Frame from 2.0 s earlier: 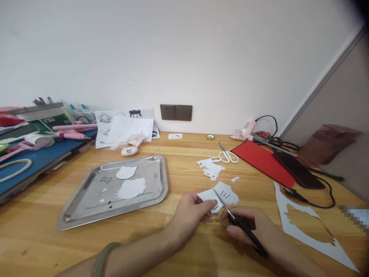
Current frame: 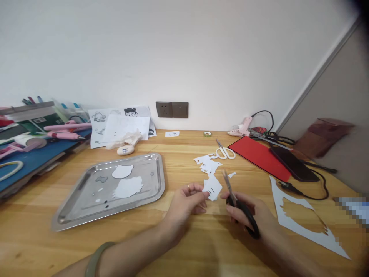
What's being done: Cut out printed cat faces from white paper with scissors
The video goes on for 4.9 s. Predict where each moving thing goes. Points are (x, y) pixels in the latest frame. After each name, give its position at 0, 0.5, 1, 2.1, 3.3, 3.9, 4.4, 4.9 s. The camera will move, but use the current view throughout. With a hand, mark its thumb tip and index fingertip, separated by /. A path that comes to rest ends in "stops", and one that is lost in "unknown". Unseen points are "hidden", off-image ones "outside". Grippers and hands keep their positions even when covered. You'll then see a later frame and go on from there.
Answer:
black-handled scissors: (236, 203) (231, 217) (231, 218) (235, 208) (243, 205) (238, 225) (239, 228) (239, 229)
white paper piece with printed whiskers: (212, 187) (204, 175) (211, 183) hidden (208, 180) (209, 194) stops
white paper scrap with three whisker marks: (209, 190) (209, 190) (209, 190) (209, 191) hidden (206, 174) stops
left hand: (211, 193)/(206, 195) (200, 181)/(200, 185) (207, 188)/(206, 191) (204, 194)/(202, 198) (210, 182)/(208, 186) (219, 200)/(216, 199) (218, 201)/(218, 205) (218, 203)/(217, 206)
right hand: (223, 205)/(221, 199) (217, 223)/(214, 216) (217, 223)/(215, 222) (221, 213)/(222, 212) (228, 206)/(228, 209) (224, 235)/(219, 228) (225, 236)/(220, 230) (226, 239)/(220, 231)

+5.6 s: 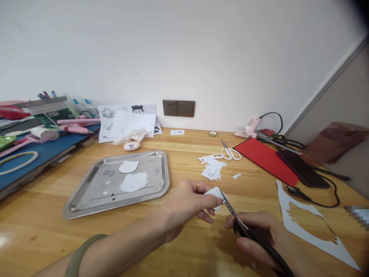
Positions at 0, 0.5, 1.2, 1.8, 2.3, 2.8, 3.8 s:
black-handled scissors: (244, 230) (242, 228) (244, 221) (245, 220) (244, 224) (244, 230) (244, 229)
white paper piece with printed whiskers: (215, 195) (214, 195) (218, 181) (220, 181) (220, 180) (228, 190) (227, 189)
left hand: (223, 202)/(221, 207) (223, 202)/(222, 205) (217, 187)/(215, 188) (220, 192)/(220, 193) (217, 187)/(217, 191) (227, 200)/(225, 202) (227, 201)/(226, 204)
right hand: (230, 237)/(225, 234) (230, 235)/(229, 236) (227, 228)/(231, 233) (227, 227)/(230, 229) (228, 234)/(229, 231) (232, 244)/(225, 232) (234, 244)/(223, 229)

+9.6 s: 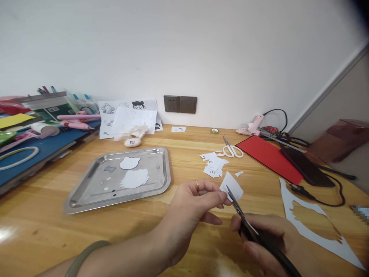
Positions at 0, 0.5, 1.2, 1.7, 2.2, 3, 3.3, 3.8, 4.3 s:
left hand: (229, 195)/(229, 200) (229, 194)/(229, 200) (229, 194)/(229, 200) (229, 195)/(229, 200) (229, 196)/(228, 200) (229, 197)/(227, 201) (226, 195)/(224, 199) (234, 200)/(228, 198) (227, 192)/(224, 194)
right hand: (239, 246)/(231, 234) (240, 243)/(232, 237) (240, 242)/(230, 233) (238, 242)/(232, 235) (239, 241)/(231, 236) (236, 240)/(233, 241) (233, 239)/(236, 243) (232, 237)/(237, 246) (231, 236)/(235, 238)

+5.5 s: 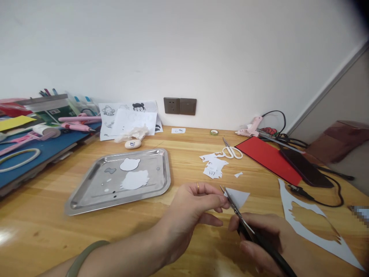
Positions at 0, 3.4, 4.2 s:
white paper piece with printed whiskers: (235, 198) (224, 193) (226, 194)
left hand: (229, 201)/(228, 202) (222, 191)/(225, 193) (225, 195)/(227, 197)

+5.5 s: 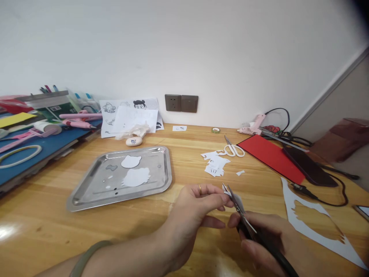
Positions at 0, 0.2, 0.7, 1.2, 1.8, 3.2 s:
right hand: (237, 244)/(233, 241) (236, 242)/(237, 245) (235, 243)/(238, 246) (236, 242)/(240, 246) (237, 239)/(238, 244) (233, 242)/(238, 248)

